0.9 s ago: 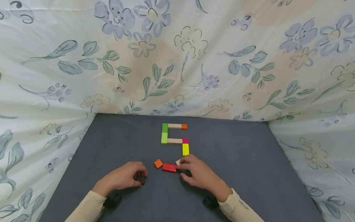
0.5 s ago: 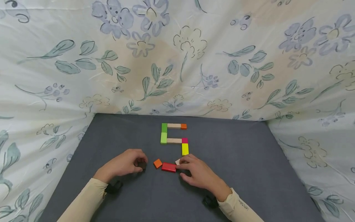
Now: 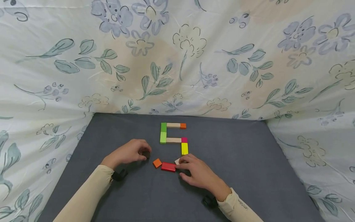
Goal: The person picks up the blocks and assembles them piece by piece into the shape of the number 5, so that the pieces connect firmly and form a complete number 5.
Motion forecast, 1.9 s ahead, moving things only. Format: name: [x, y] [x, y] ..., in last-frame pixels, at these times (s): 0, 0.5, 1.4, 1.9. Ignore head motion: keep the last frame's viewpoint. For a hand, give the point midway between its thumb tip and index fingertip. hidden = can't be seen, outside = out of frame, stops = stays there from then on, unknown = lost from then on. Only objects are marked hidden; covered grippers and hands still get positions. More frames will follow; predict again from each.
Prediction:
small dark brown block: [146, 155] [153, 153] stops
left hand: [149, 157] [155, 155] [158, 155] [157, 157]

